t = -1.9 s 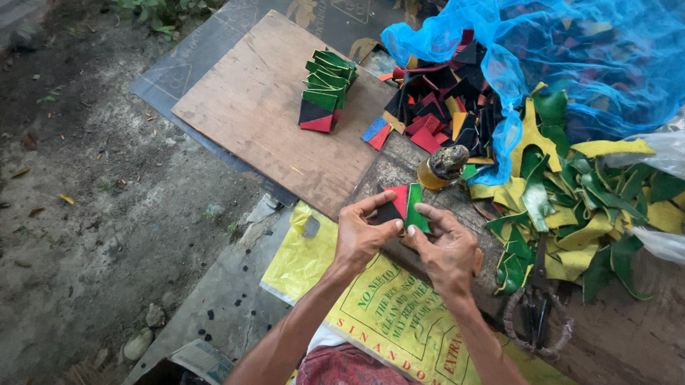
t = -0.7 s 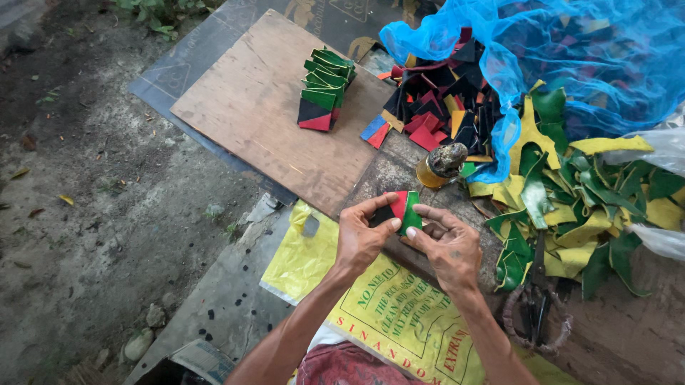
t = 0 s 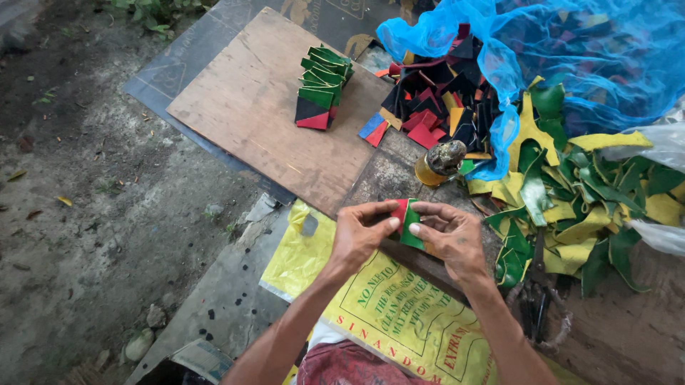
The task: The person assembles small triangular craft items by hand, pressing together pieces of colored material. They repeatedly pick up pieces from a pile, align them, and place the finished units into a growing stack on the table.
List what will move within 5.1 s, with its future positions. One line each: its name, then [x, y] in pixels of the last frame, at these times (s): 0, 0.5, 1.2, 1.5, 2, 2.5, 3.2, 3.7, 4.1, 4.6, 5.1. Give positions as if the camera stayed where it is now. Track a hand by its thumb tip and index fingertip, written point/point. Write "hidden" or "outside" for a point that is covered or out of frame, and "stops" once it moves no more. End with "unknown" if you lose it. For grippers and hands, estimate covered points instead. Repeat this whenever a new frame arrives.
black, red and green patchwork piece: [407, 221] [404, 221] [403, 231] [402, 235] [399, 244] [401, 244] [399, 245] [400, 247] [398, 251] [407, 266] [413, 236]
left hand: [398, 222]/[397, 203] [399, 223]/[396, 204] [396, 223]/[394, 207] [398, 225]/[396, 211] [396, 226]/[395, 217] [396, 224]/[394, 216] [396, 225]/[395, 218] [397, 225]/[397, 219] [397, 225]/[393, 213] [408, 238]/[404, 232] [409, 219]/[405, 205]
right hand: [413, 229]/[412, 207] [411, 228]/[414, 205] [410, 229]/[412, 212] [409, 231]/[412, 213] [410, 232]/[410, 218] [411, 230]/[411, 216] [410, 231]/[412, 215] [410, 227]/[412, 217] [411, 229]/[415, 216] [413, 238]/[422, 223] [431, 232]/[424, 236]

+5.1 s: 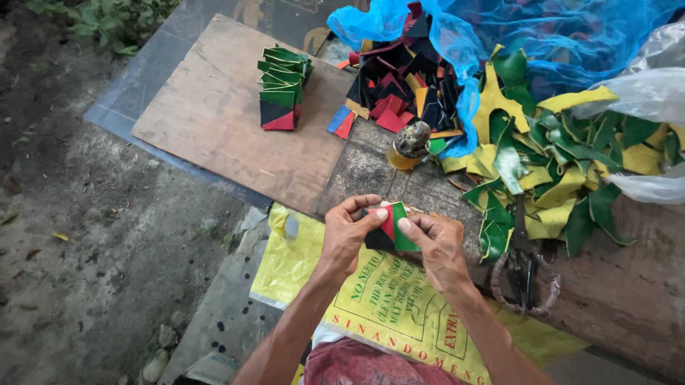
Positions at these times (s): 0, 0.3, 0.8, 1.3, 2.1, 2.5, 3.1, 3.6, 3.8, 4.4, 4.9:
black, red and green patchwork piece: [391, 229] [385, 229] [395, 217] [419, 215] [377, 179] [377, 179] [377, 179] [377, 179] [365, 185] [374, 180] [374, 180]
amber glue bottle: [408, 147] [408, 147] [408, 147] [426, 131] [355, 64] [338, 68] stops
orange-brown wooden block: [436, 232] [436, 232] [436, 232] [436, 232] [436, 232] [453, 177] [343, 208] [304, 214] [328, 210] [366, 193] [382, 158]
white pen with black tip: hidden hidden hidden hidden [431, 148] [442, 144] [433, 174] [416, 158] [405, 178] [400, 162] [410, 168]
left hand: [382, 214]/[378, 199] [379, 216]/[373, 199] [383, 198]/[370, 195] [436, 127]/[437, 94] [369, 71]/[363, 37] [405, 203]/[418, 180] [337, 234]/[311, 197] [301, 236]/[299, 221] [323, 244]/[324, 225] [356, 233]/[355, 205] [371, 194]/[361, 174]
right hand: [405, 224]/[399, 229] [396, 224]/[393, 222] [391, 229]/[391, 213] [426, 218]/[433, 197] [451, 154]/[437, 139] [445, 145]/[441, 137] [419, 177]/[423, 169] [401, 167]/[401, 158] [383, 201]/[380, 164] [401, 178]/[381, 168] [403, 182]/[384, 171]

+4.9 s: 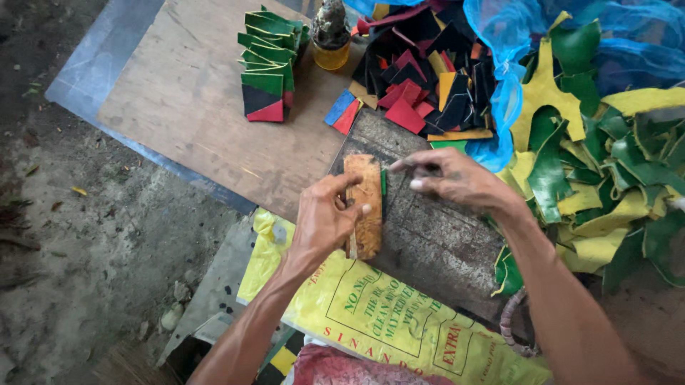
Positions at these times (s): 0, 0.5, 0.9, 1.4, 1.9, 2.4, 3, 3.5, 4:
black, red and green patchwork piece: [383, 181] [383, 181] [383, 181] [383, 181] [383, 181] [360, 199] [383, 193] [378, 207] [378, 207]
orange-brown wooden block: [363, 206] [369, 194] [368, 195] [308, 195] [280, 234] [301, 232] [347, 199] [349, 204] [364, 205]
white pen with black tip: [426, 171] [460, 200] [459, 203] [448, 178] [432, 233] [449, 254] [421, 212] [400, 219] [439, 246]
left hand: [367, 208]/[357, 178] [374, 196]/[366, 166] [370, 194]/[366, 165] [309, 195]/[295, 191] [283, 228]/[278, 214] [305, 226]/[296, 204] [351, 196]/[347, 169] [354, 199]/[350, 174] [363, 200]/[367, 177]
right hand: [414, 190]/[391, 171] [434, 193]/[427, 176] [433, 194]/[427, 178] [423, 183]/[425, 176] [409, 242]/[414, 232] [367, 227]/[387, 210] [405, 212]/[398, 179] [379, 233]/[392, 191] [443, 214]/[433, 194]

